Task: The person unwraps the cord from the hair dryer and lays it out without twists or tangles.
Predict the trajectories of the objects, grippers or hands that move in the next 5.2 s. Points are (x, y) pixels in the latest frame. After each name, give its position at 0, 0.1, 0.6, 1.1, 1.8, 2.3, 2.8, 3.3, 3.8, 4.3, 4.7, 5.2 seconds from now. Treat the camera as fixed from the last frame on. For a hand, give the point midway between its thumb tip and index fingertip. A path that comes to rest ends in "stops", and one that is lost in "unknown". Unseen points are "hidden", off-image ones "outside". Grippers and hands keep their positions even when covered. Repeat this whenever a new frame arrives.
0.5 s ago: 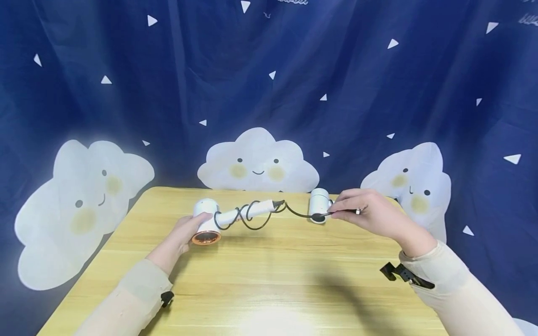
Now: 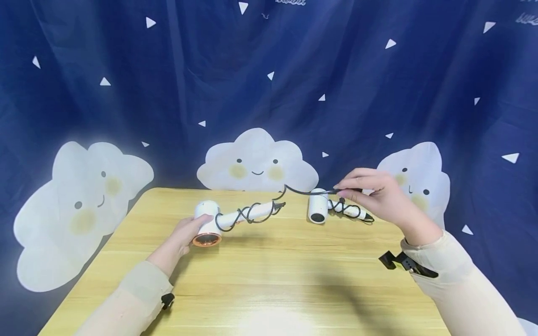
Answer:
black power cord with plug: (270, 213) (272, 209) (271, 203) (272, 197) (273, 196) (272, 198) (267, 200) (263, 227) (263, 228) (261, 232) (260, 235) (259, 239)
right hand: (338, 195) (338, 190) (332, 167) (328, 145) (316, 132) (312, 144) (315, 160) (325, 177) (337, 194) (348, 208) (354, 218) (357, 225)

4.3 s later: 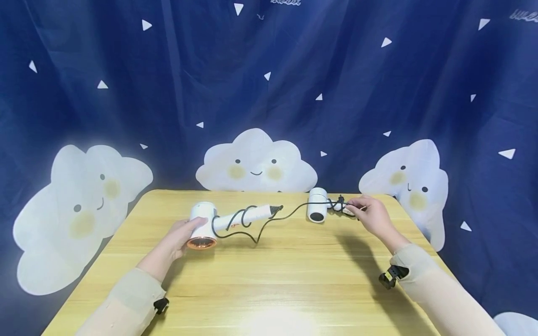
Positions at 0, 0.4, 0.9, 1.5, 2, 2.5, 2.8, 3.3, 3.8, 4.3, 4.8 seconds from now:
black power cord with plug: (260, 231) (259, 235) (258, 239) (257, 243) stops
right hand: (346, 207) (352, 216) (356, 223) (361, 238) (363, 242) (362, 242) (362, 241) (360, 242) (359, 241) (356, 240) (347, 238)

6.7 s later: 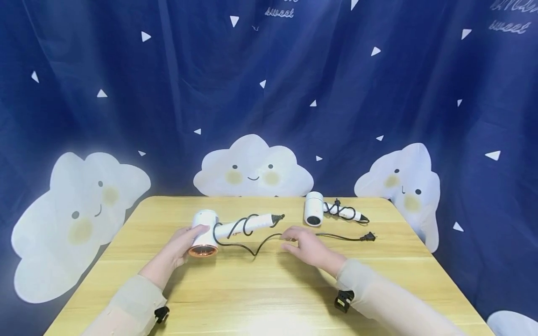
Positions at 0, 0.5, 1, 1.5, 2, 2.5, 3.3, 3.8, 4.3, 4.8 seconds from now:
black power cord with plug: (259, 249) (257, 250) (246, 247) (243, 246) (244, 247) (246, 245) (247, 235) (250, 222) (254, 213) (259, 210)
right hand: (279, 244) (257, 247) (247, 246) (241, 249) (241, 253) (242, 249) (244, 240) (248, 225) (254, 216) (259, 212)

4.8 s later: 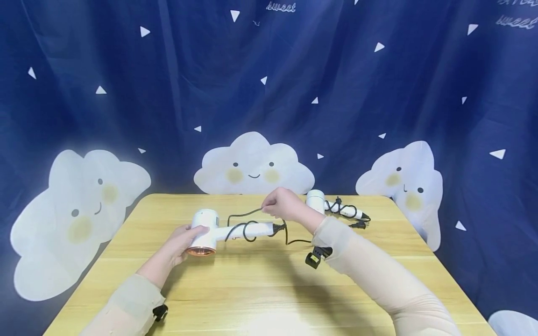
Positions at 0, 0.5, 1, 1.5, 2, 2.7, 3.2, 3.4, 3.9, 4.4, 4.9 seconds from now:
black power cord with plug: (260, 209) (264, 211) (286, 237) (262, 236) (258, 244) (258, 239) (262, 220) (265, 208) (268, 195) stops
right hand: (260, 211) (265, 213) (269, 229) (265, 239) (262, 248) (261, 241) (265, 222) (268, 211) (273, 196) (277, 192) (277, 197)

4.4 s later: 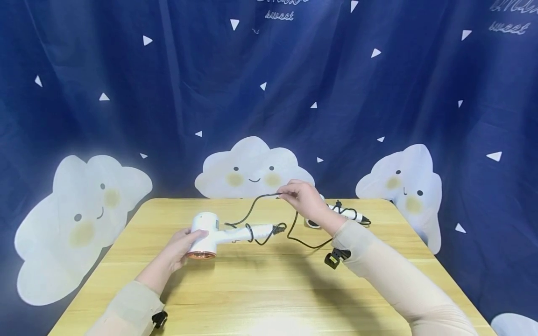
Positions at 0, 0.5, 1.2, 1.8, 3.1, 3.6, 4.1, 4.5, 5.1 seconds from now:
black power cord with plug: (270, 195) (271, 199) (271, 210) (266, 225) (267, 241) (268, 231) (271, 215) (277, 205) (286, 193)
right hand: (277, 195) (277, 200) (278, 212) (277, 229) (270, 243) (270, 234) (276, 218) (282, 209) (296, 197)

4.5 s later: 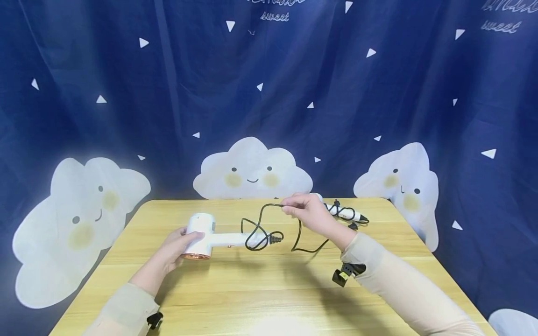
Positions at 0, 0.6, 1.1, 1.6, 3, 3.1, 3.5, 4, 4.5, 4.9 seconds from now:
black power cord with plug: (274, 204) (283, 192) (292, 198) (296, 215) (298, 237) (298, 237) (299, 236) (299, 237) (297, 238) (290, 241)
right hand: (280, 208) (293, 196) (310, 199) (317, 212) (320, 243) (320, 243) (320, 243) (319, 244) (303, 237) (285, 238)

